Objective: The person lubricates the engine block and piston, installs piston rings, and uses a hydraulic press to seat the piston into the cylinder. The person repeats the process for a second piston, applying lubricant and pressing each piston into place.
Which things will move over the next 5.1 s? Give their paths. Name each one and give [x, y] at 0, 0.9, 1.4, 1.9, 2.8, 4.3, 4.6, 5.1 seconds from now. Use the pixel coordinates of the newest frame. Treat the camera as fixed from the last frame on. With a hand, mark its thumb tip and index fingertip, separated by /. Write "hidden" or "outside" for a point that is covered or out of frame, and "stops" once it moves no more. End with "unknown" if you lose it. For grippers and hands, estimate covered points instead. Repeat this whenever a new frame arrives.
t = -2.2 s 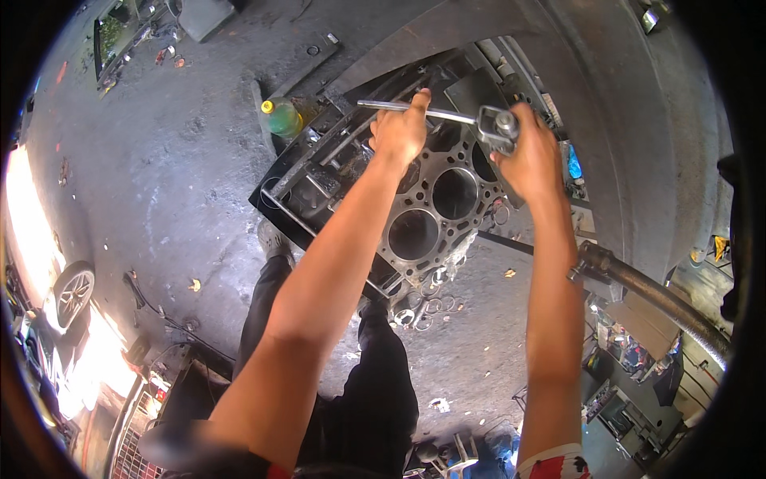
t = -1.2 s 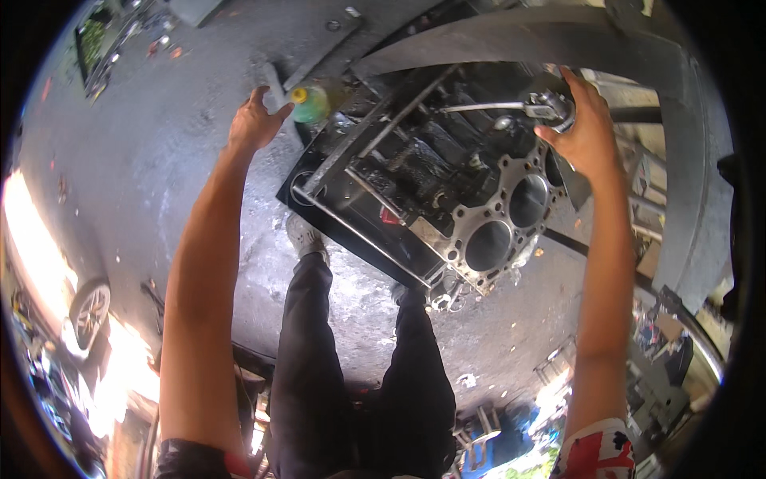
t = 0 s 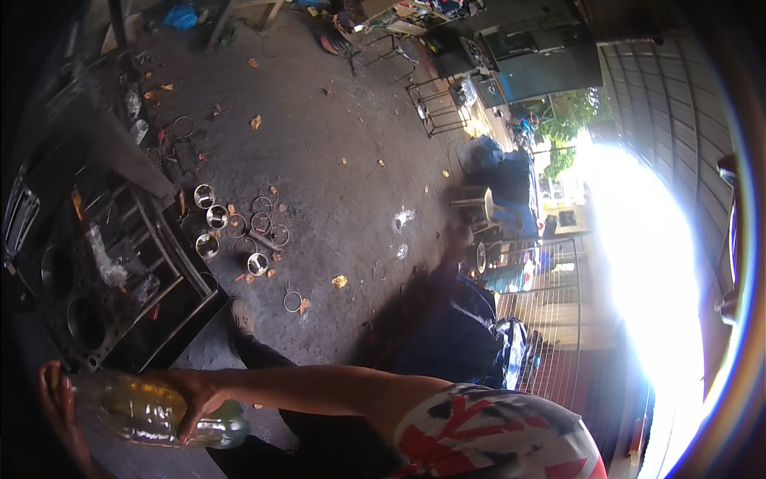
plastic oil bottle with yellow cap: [150, 410] [194, 417] [191, 441] [195, 429] [200, 431] [115, 418] [107, 447] [104, 418]
right hand: [189, 444]/[136, 395] [188, 435]/[177, 404] [188, 448]/[172, 426] [196, 440]/[183, 408] [205, 441]/[190, 404] [146, 460]/[124, 398] [134, 468]/[105, 421] [251, 364]/[257, 345]

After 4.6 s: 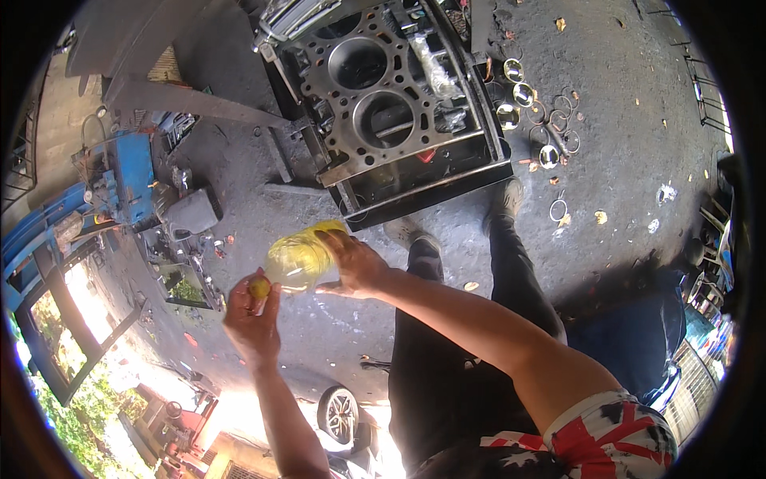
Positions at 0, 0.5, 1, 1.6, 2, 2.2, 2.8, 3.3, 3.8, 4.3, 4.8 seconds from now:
plastic oil bottle with yellow cap: [302, 257] [304, 233] [310, 237] stops
metal piston: [507, 116] [507, 116] [507, 116] [507, 116] [507, 116] [507, 116] [526, 123] [621, 164] [511, 221] [485, 236] [455, 226]
left hand: [272, 285]/[253, 273] [285, 253]/[279, 262] [292, 254]/[282, 259] [351, 245]/[338, 249] [459, 183]/[452, 185] [466, 173]/[459, 175] [504, 177]/[493, 167] [603, 177]/[586, 128] [460, 224]/[512, 187] [448, 233]/[472, 192] [411, 209]/[459, 182]
right hand: [321, 288]/[322, 232] [513, 245]/[526, 230] [543, 213]/[552, 211] [538, 136]/[538, 134] [556, 149]/[556, 151] [530, 145]/[527, 139] [533, 130]/[524, 123] [631, 189]/[619, 166] unknown

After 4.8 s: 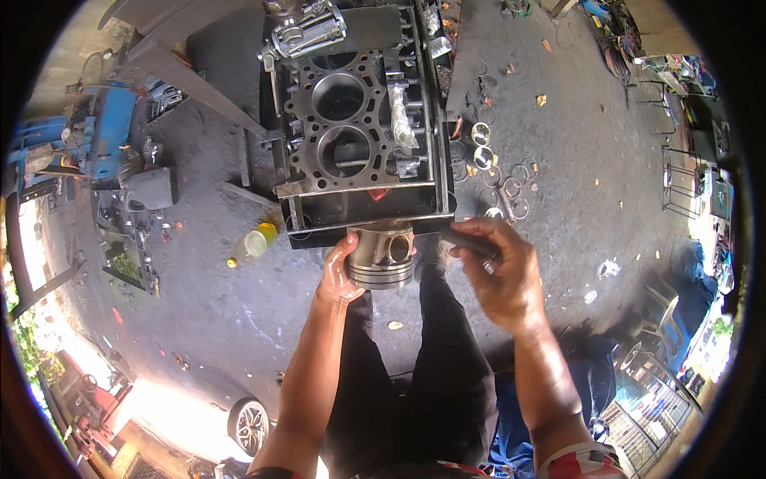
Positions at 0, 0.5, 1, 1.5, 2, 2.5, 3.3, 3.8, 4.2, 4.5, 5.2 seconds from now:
metal piston: [381, 255] [405, 260] [408, 265] [419, 273] [405, 281] [399, 284] [395, 283] [414, 258] [362, 300] [371, 209] [334, 103]
dark metal piston pin: [470, 243] [419, 252] [421, 262] [431, 275] hidden hidden hidden hidden hidden hidden hidden
left hand: [346, 233]/[395, 220] [367, 228]/[405, 218] [371, 238]/[415, 227] [432, 317]/[443, 247] [423, 319]/[424, 253] [413, 319]/[419, 266] [449, 302]/[446, 226] [475, 291]/[440, 243] [467, 246]/[477, 251] [253, 157]/[310, 137] [301, 135]/[301, 156]
right hand: [464, 249]/[461, 228] [428, 265]/[430, 248] [436, 275]/[439, 253] [439, 274]/[434, 283] [426, 292]/[421, 288] [429, 293]/[417, 288] [435, 251]/[421, 252] [430, 295]/[432, 263] [415, 281]/[396, 267] [401, 220]/[395, 193] [355, 102]/[371, 104]

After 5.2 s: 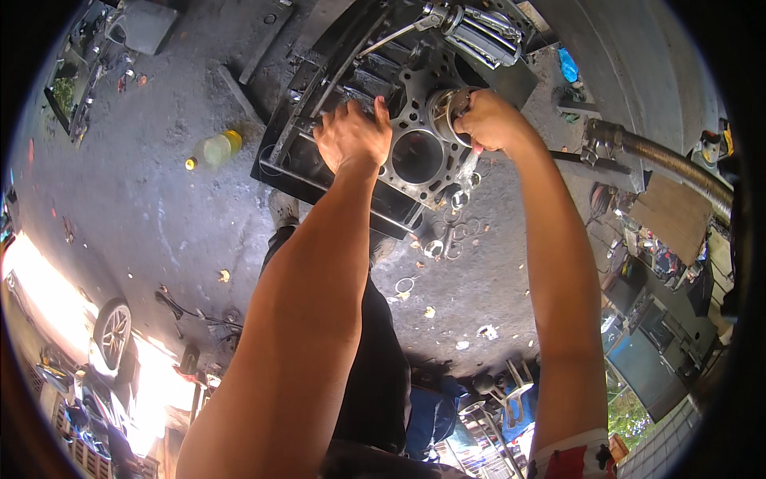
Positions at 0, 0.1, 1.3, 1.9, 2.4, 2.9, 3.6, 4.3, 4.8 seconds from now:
metal piston: [451, 115] [451, 113] [444, 132] [446, 130] [449, 114] [447, 118] [449, 113] hidden hidden
left hand: [380, 100]/[355, 113] [381, 101]/[355, 115] [377, 115]/[359, 129] [377, 117]/[360, 129] [377, 115]/[358, 126] stops
right hand: [457, 124]/[468, 137] [456, 122]/[467, 136] [422, 123]/[422, 112] [429, 127]/[428, 126] [466, 124]/[455, 117] [417, 102]/[415, 93] [459, 122]/[447, 118] [417, 97]/[410, 84] [433, 115]/[431, 106]

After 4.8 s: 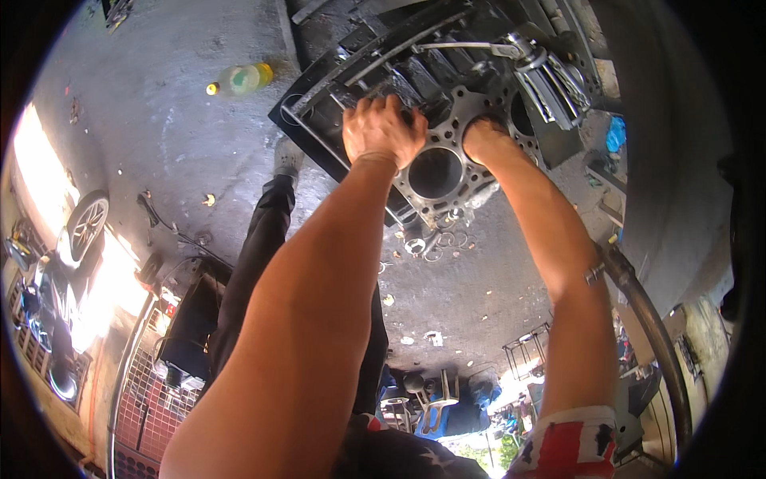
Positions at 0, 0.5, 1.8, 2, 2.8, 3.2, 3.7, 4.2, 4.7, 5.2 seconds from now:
right hand: [469, 132]/[470, 122] [493, 156]/[485, 148] [483, 151]/[486, 147] [474, 133]/[477, 133] [465, 123]/[462, 118] [490, 157]/[487, 143] [463, 126]/[464, 125] [483, 157]/[479, 146] [468, 132]/[468, 120] [453, 102]/[455, 81]

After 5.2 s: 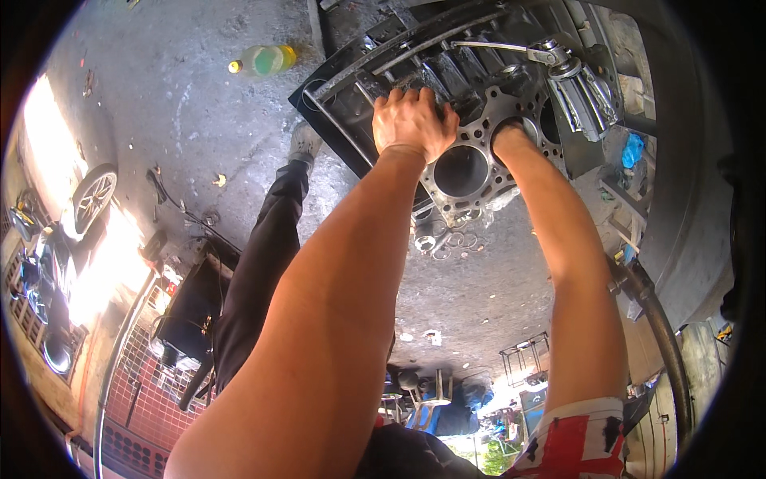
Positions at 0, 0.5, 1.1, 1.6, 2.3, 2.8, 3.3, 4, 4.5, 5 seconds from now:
metal piston: [514, 146] [516, 147] [503, 139] [510, 144] [523, 154] [516, 198] [524, 206] stops
thin dark metal strip: hidden hidden hidden hidden hidden hidden hidden hidden [521, 331] [420, 213]
left hand: [446, 110]/[425, 107] [446, 106]/[423, 102] [445, 106]/[423, 101] [445, 108]/[423, 105] [446, 107]/[423, 104] [445, 106]/[422, 106] [439, 107]/[413, 99] [442, 103]/[418, 97] [462, 151]/[452, 126] [461, 171]/[464, 183]
right hand: [481, 102]/[484, 81] [537, 167]/[521, 151] [507, 145]/[500, 132] [485, 103]/[485, 91] [543, 174]/[534, 151] [542, 210]/[540, 209] [576, 285]/[568, 273] [681, 308]/[679, 298] [495, 343]/[498, 335] [414, 229]/[437, 232]

